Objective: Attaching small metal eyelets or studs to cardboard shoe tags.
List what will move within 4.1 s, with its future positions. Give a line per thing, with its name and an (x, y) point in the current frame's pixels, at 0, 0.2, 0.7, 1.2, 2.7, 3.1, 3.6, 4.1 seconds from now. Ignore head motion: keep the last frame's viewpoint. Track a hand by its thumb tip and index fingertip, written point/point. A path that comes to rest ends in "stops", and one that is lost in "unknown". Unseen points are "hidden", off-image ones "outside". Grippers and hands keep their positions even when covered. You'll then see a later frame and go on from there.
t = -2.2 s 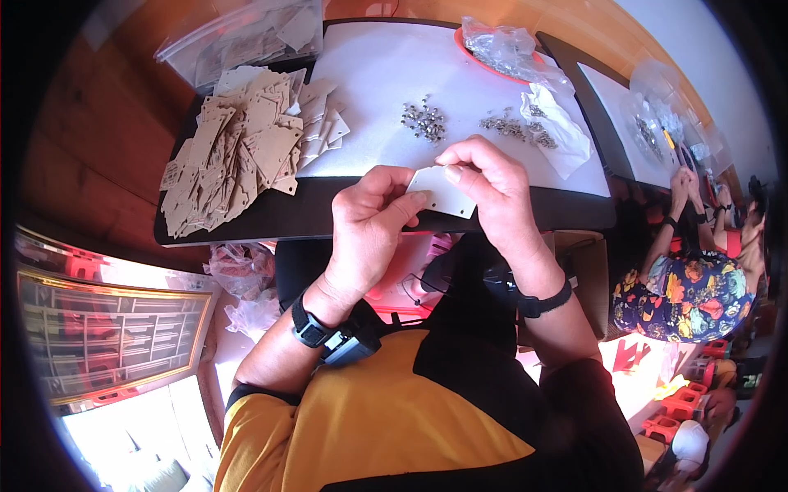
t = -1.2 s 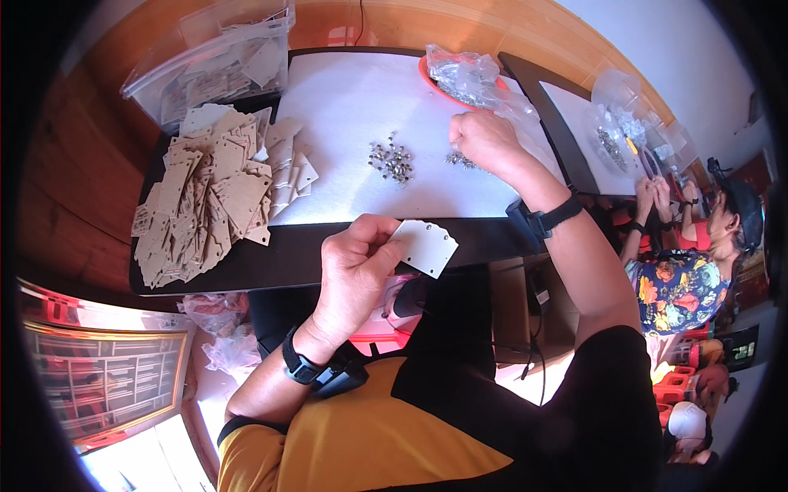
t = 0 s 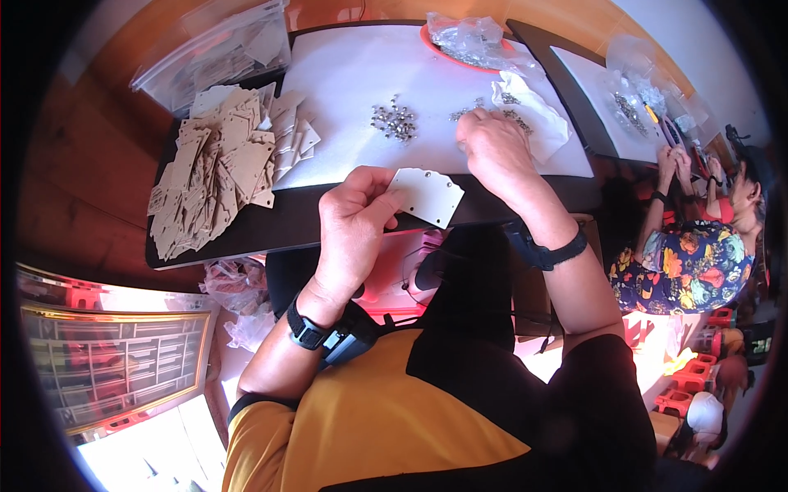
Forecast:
white-backed printed cardboard tag set: (426, 197) (424, 194) (407, 191) (407, 192) (421, 195) (426, 210) (440, 189) (399, 205)
left hand: (400, 193)/(401, 180) (397, 192)/(397, 182) (400, 192)/(400, 183) (400, 191)/(402, 179) (402, 195)/(404, 183) (390, 199)/(405, 157) (432, 239)/(456, 212) (381, 211)/(367, 181)
right hand: (470, 143)/(465, 139) (444, 155)/(446, 151) (415, 176)/(412, 173) (408, 182)/(412, 175) (411, 178)/(416, 165) (416, 176)/(412, 164) (444, 163)/(435, 161) (435, 178)/(440, 177)

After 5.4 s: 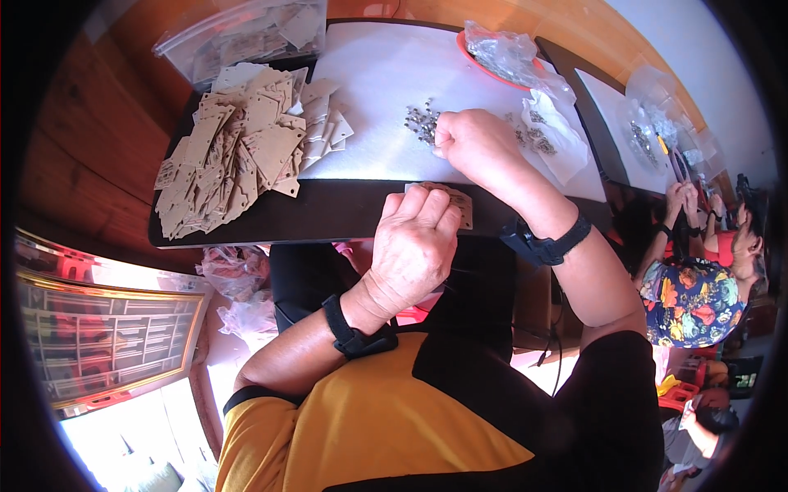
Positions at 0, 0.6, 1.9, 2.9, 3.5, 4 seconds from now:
left hand: (448, 231)/(456, 213) (450, 242)/(458, 222) (444, 246)/(456, 221) (428, 247)/(445, 227) (435, 254)/(452, 232) (414, 247)/(444, 230)
right hand: (439, 146)/(448, 144) (472, 204)/(479, 204) (469, 202)/(477, 204) (447, 139)/(449, 135) (456, 197)/(452, 197) (435, 193)/(433, 193)

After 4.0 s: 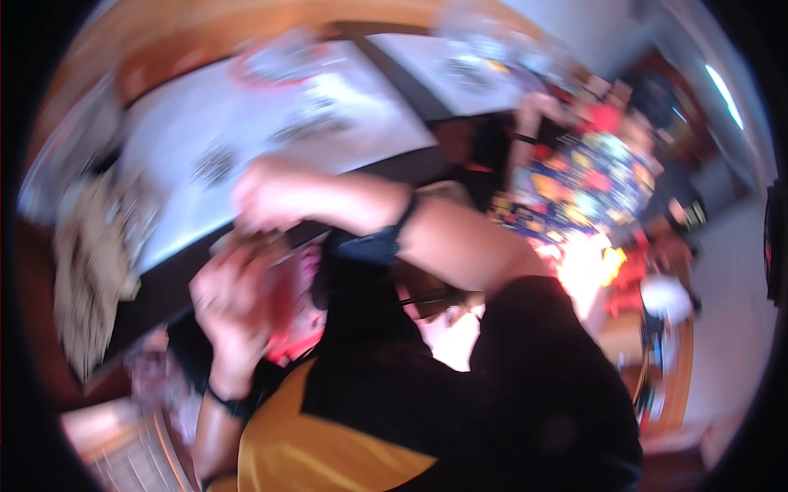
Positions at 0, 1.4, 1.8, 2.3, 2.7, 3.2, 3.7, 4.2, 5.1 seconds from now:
left hand: (253, 285)/(264, 257) (271, 286)/(269, 259) (272, 285)/(270, 258) (270, 284)/(267, 257) (269, 279)/(265, 257) (268, 280)/(262, 260) (269, 283)/(261, 262) (267, 285)/(263, 263) (250, 277)/(250, 259)
right hand: (249, 225)/(248, 226) (273, 218)/(273, 216) (266, 218)/(266, 218) (265, 216)/(268, 212) (254, 152)/(254, 147) (253, 155)/(256, 148) (254, 226)/(256, 220) (254, 224)/(254, 221) (263, 202)/(259, 192)

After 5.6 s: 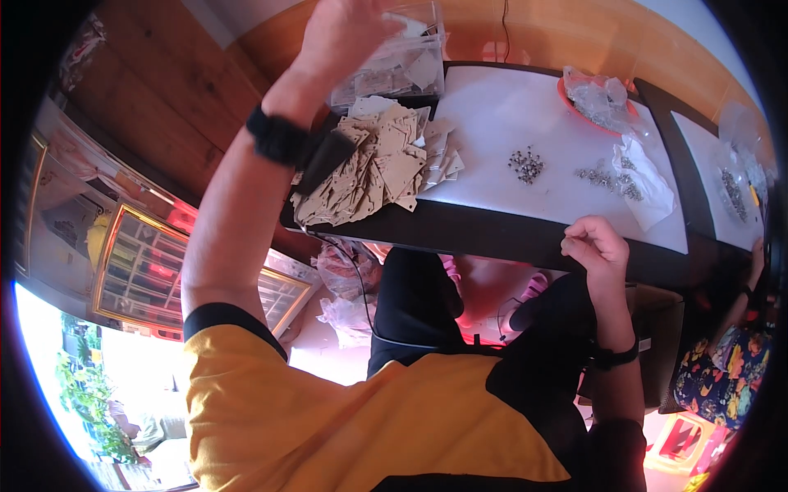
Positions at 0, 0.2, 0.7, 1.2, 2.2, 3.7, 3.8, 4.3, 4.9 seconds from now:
brown printed cardboard tags: hidden hidden (402, 150) (516, 182) (530, 232) (543, 222) (546, 223) (521, 232) (527, 223)
plain white-faced cardboard tag: hidden hidden hidden hidden (466, 95) (496, 208) (496, 208) (510, 223) (499, 225)
left hand: (401, 31)/(390, 13) (415, 168)/(405, 134) (407, 162)/(400, 123) (462, 141)/(468, 119) (439, 73)/(443, 53) (497, 224)/(502, 199) (495, 226)/(500, 201) (502, 237)/(512, 203) (513, 232)/(515, 214)
right hand: (565, 242)/(571, 233) (563, 248)/(570, 240) (557, 241)/(563, 235) (530, 186)/(528, 175) (546, 237)/(549, 225) (555, 241)/(560, 233) (554, 244)/(559, 233) (540, 239)/(550, 230) (549, 233)/(548, 217)

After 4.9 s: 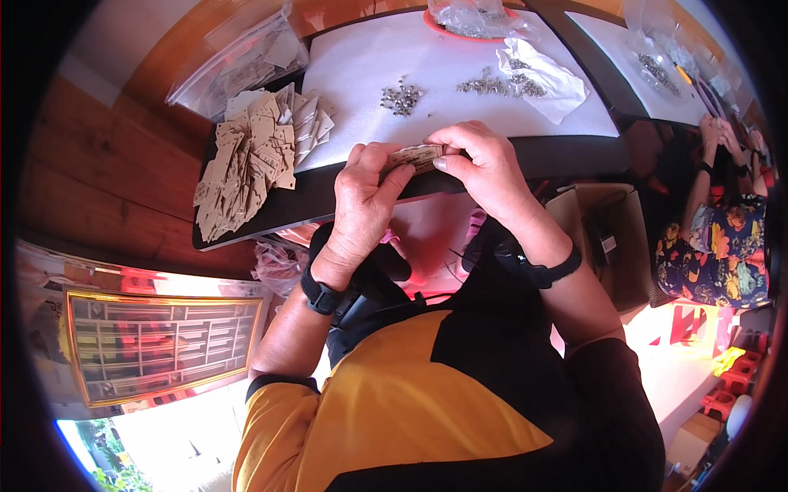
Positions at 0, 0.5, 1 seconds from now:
right hand: (444, 158)/(437, 142) (441, 162)/(441, 152) (450, 162)/(449, 153)

